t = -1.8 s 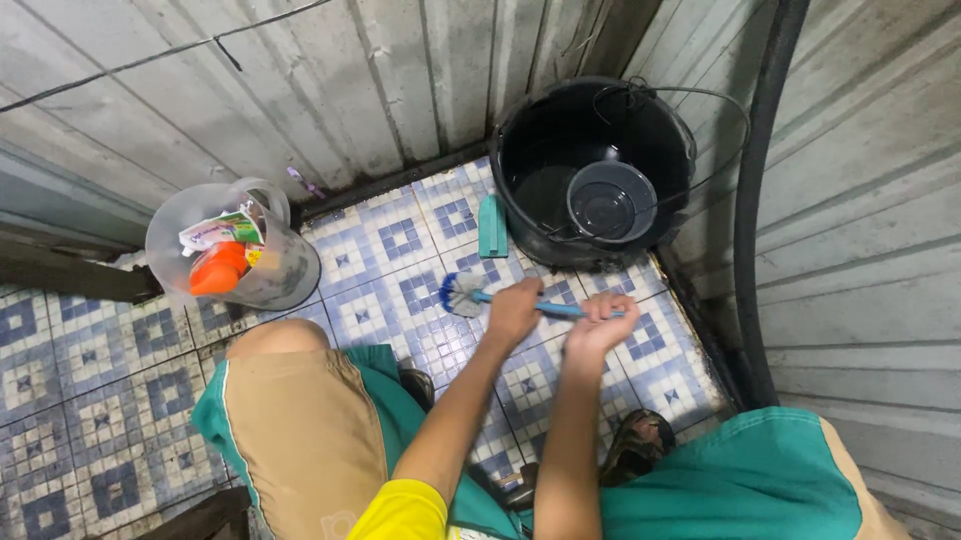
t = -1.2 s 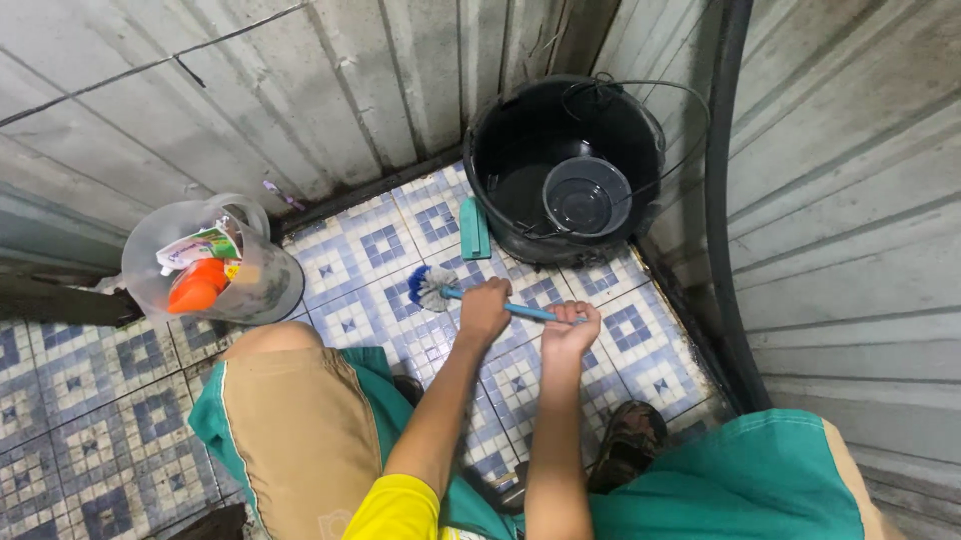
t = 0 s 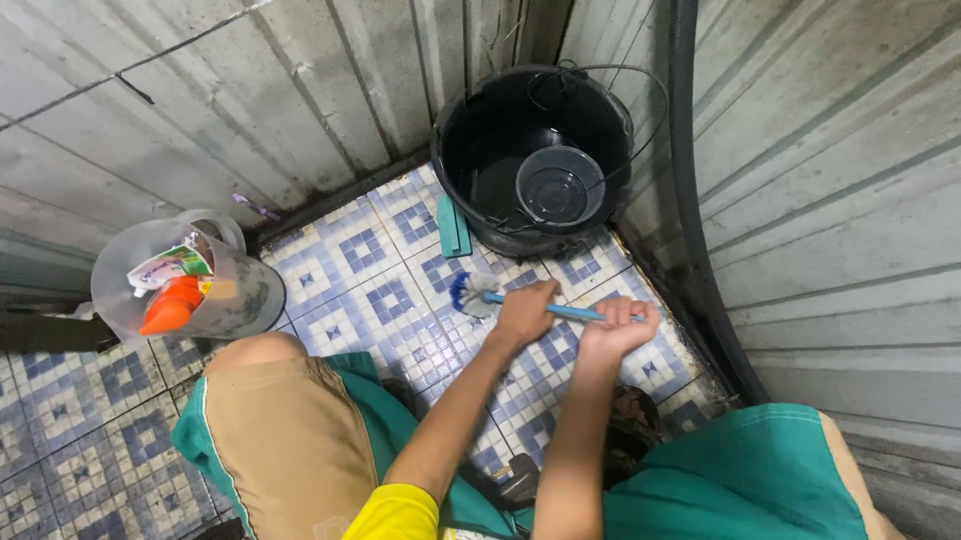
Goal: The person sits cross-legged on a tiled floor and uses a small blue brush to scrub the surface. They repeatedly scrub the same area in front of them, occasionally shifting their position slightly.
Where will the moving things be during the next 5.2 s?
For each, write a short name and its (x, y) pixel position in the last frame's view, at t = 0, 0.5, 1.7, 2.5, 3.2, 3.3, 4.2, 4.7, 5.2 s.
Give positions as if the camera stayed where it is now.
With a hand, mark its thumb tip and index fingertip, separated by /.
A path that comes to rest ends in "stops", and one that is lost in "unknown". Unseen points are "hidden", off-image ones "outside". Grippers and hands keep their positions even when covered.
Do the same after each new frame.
blue toilet brush with white and blue bristles: (544, 307) (544, 306) (481, 294) (480, 295) (437, 295) (446, 293) (435, 295) (461, 294) (489, 298)
left hand: (551, 306)/(556, 293) (547, 311)/(555, 298) (490, 291)/(493, 286) (494, 284)/(495, 280) (445, 284)/(446, 276) (455, 283)/(456, 277) (446, 282)/(447, 280) (469, 287)/(468, 284) (499, 289)/(499, 287)
right hand: (652, 303)/(636, 316) (651, 306)/(635, 318) (567, 279)/(563, 282) (581, 269)/(572, 257) (521, 271)/(515, 277) (541, 266)/(531, 272) (523, 267)/(510, 277) (552, 273)/(544, 275) (590, 282)/(579, 291)

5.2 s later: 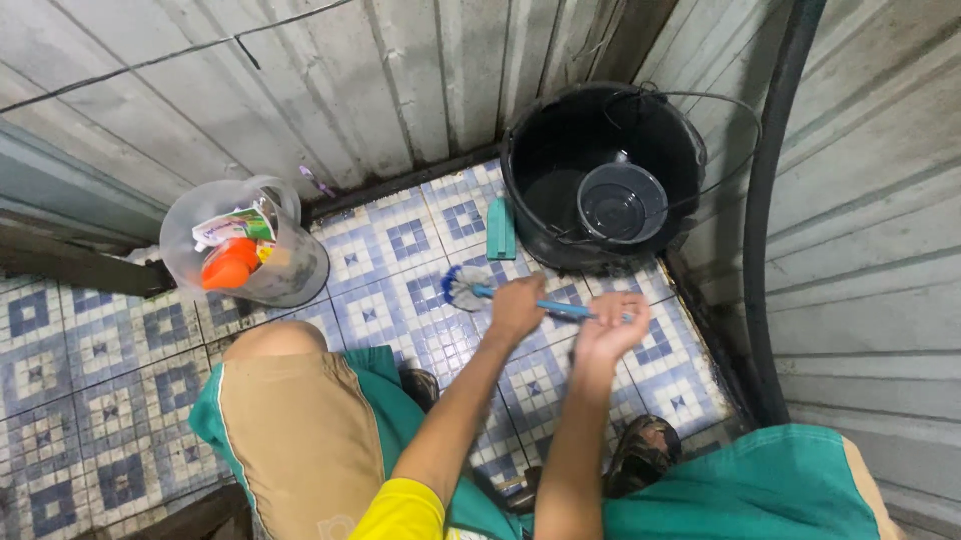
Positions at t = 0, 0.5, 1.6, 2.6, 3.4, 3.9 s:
blue toilet brush with white and blue bristles: (535, 303) (557, 311) (552, 315) (517, 305) stops
left hand: (543, 296)/(543, 293) (580, 312)/(586, 294) (590, 310)/(584, 303) (557, 295)/(543, 292) stops
right hand: (642, 301)/(630, 309) (670, 304)/(649, 310) (664, 308)/(648, 317) (626, 297)/(609, 308) (643, 288)/(619, 292) (640, 285)/(618, 293)

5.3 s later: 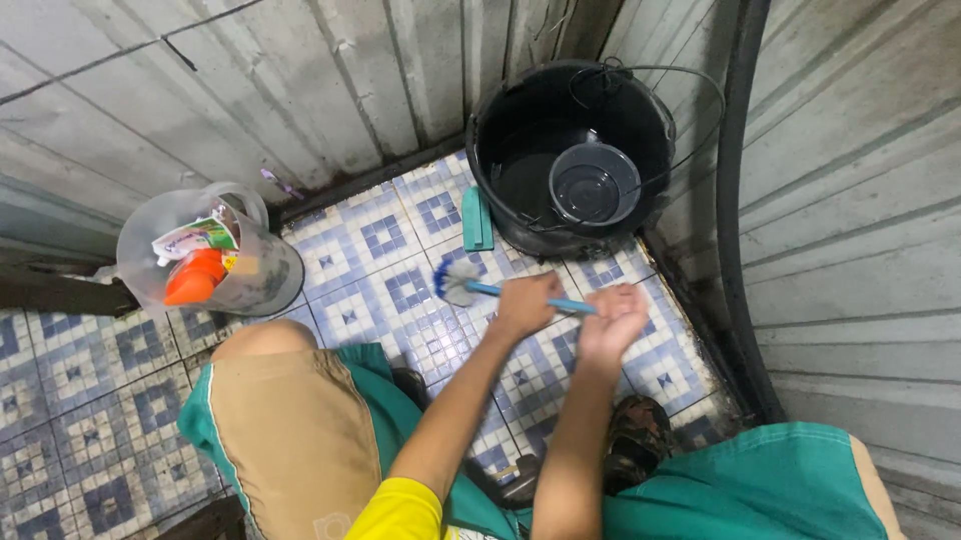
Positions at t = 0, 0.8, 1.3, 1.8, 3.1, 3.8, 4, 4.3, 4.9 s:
blue toilet brush with white and blue bristles: (527, 297) (510, 298) (498, 293) (496, 292) (524, 291) (528, 307) (539, 310) (517, 306) (527, 293)
left hand: (562, 295)/(553, 293) (542, 300)/(538, 299) (529, 290)/(524, 290) (532, 283)/(523, 288) (459, 252)/(468, 234) (472, 289)/(461, 285) (481, 294)/(477, 290) (460, 298)/(456, 295) (469, 291)/(473, 284)
right hand: (635, 291)/(627, 295) (616, 302)/(606, 309) (600, 293)/(589, 301) (596, 280)/(581, 288) (511, 268)/(509, 278) (510, 303)/(519, 311) (521, 303)/(522, 306) (497, 308)/(499, 306) (509, 291)/(507, 292)

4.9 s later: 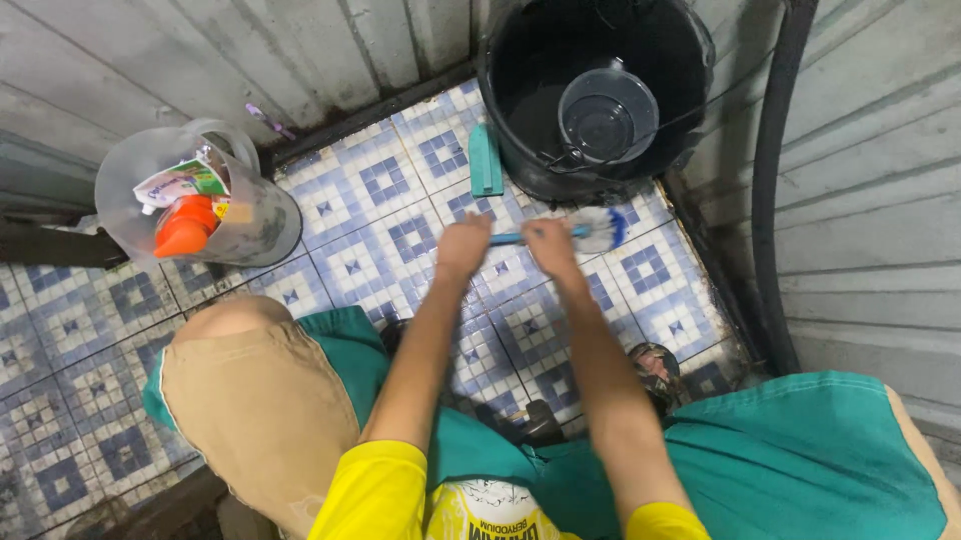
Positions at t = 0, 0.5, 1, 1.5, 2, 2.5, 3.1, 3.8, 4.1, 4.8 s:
blue toilet brush with white and blue bristles: (541, 234) (522, 231) (517, 242) (543, 250) (561, 262) (560, 270) (609, 283) (582, 272) (609, 278) (559, 261)
left hand: (479, 233)/(483, 225) (456, 233)/(459, 222) (455, 238)/(459, 225) (488, 230)/(489, 230) (512, 243)/(509, 235) (508, 248)/(506, 236) (561, 260)/(564, 251) (531, 246)/(527, 232) (558, 257)/(558, 240) (506, 240)/(500, 226)
right hand: (521, 232)/(519, 234) (497, 230)/(495, 229) (495, 242)/(494, 242) (524, 248)/(520, 246) (541, 257)/(541, 254) (538, 268)/(537, 263) (595, 263)/(593, 270) (568, 259)/(566, 261) (595, 259)/(596, 267) (543, 252)/(541, 253)

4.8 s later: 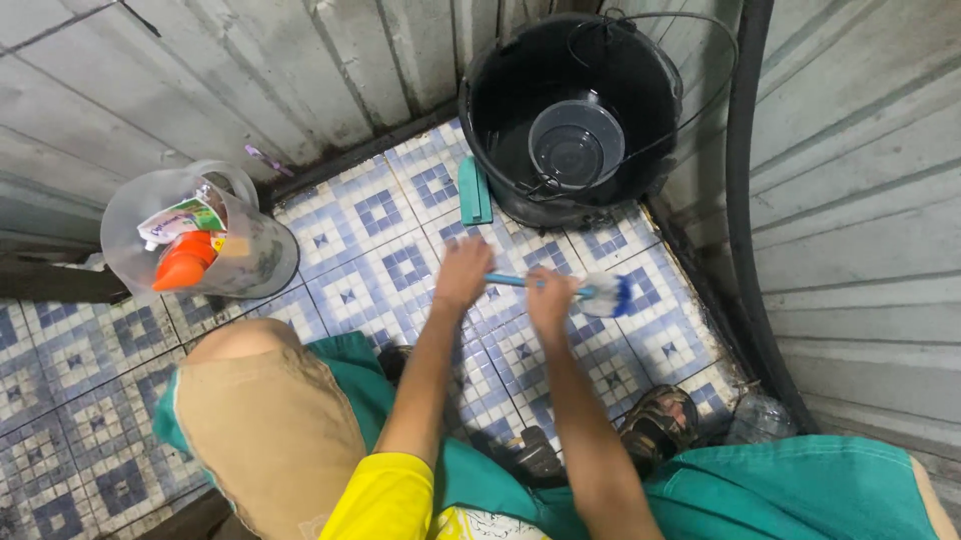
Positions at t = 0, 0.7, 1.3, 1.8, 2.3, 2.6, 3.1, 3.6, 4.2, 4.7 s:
blue toilet brush with white and blue bristles: (545, 285) (518, 279) (571, 289) (591, 298) (604, 306) (571, 294) (591, 298) (599, 295) (580, 294) (604, 306)
left hand: (493, 266)/(486, 253) (468, 259)/(456, 250) (518, 273)/(513, 255) (541, 280)/(535, 255) (548, 286)/(550, 266) (518, 267)/(505, 254) (534, 272)/(527, 257) (545, 271)/(536, 259) (524, 262)/(516, 250) (550, 273)/(543, 261)
right hand: (530, 277)/(528, 278) (501, 277)/(499, 276) (560, 275)/(556, 278) (576, 284)/(574, 287) (592, 289)/(590, 295) (546, 287)/(550, 287) (569, 289)/(573, 291) (571, 286)/(578, 286) (556, 290)/(563, 287) (582, 297)/(583, 297)

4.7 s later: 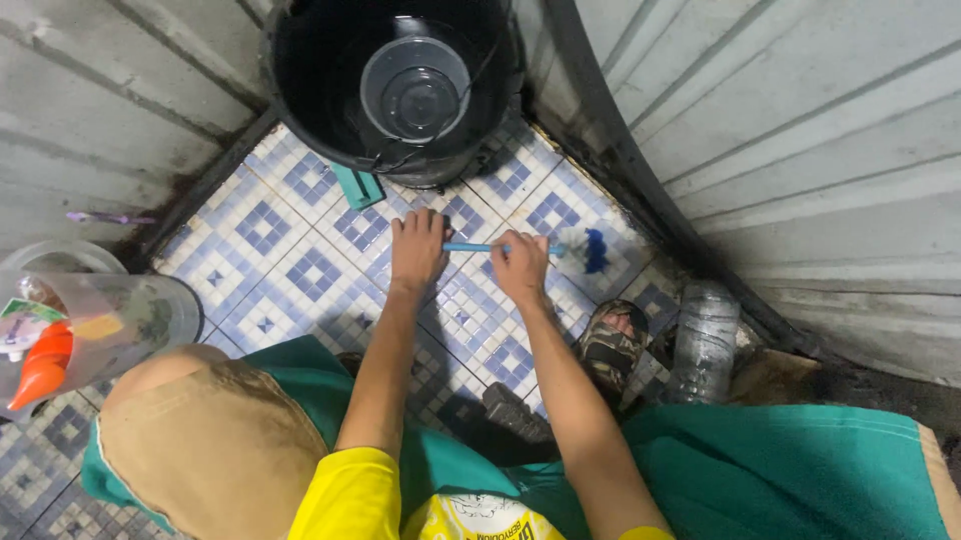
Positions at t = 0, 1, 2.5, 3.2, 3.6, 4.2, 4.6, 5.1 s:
blue toilet brush with white and blue bristles: (517, 249) (524, 247) (487, 244) (441, 257) (480, 244) (443, 246) (480, 225) (475, 221)
left hand: (451, 234)/(438, 224) (453, 233)/(448, 224) (417, 239)/(419, 209) (371, 263)/(366, 231) (402, 246)/(405, 212) (364, 259)/(366, 224) (414, 237)/(417, 204) (408, 248)/(408, 209)
right hand: (494, 247)/(494, 247) (498, 242)/(497, 244) (474, 233)/(470, 225) (423, 258)/(409, 230) (469, 245)/(459, 216) (426, 261)/(413, 228) (464, 237)/(460, 200) (459, 238)/(453, 200)

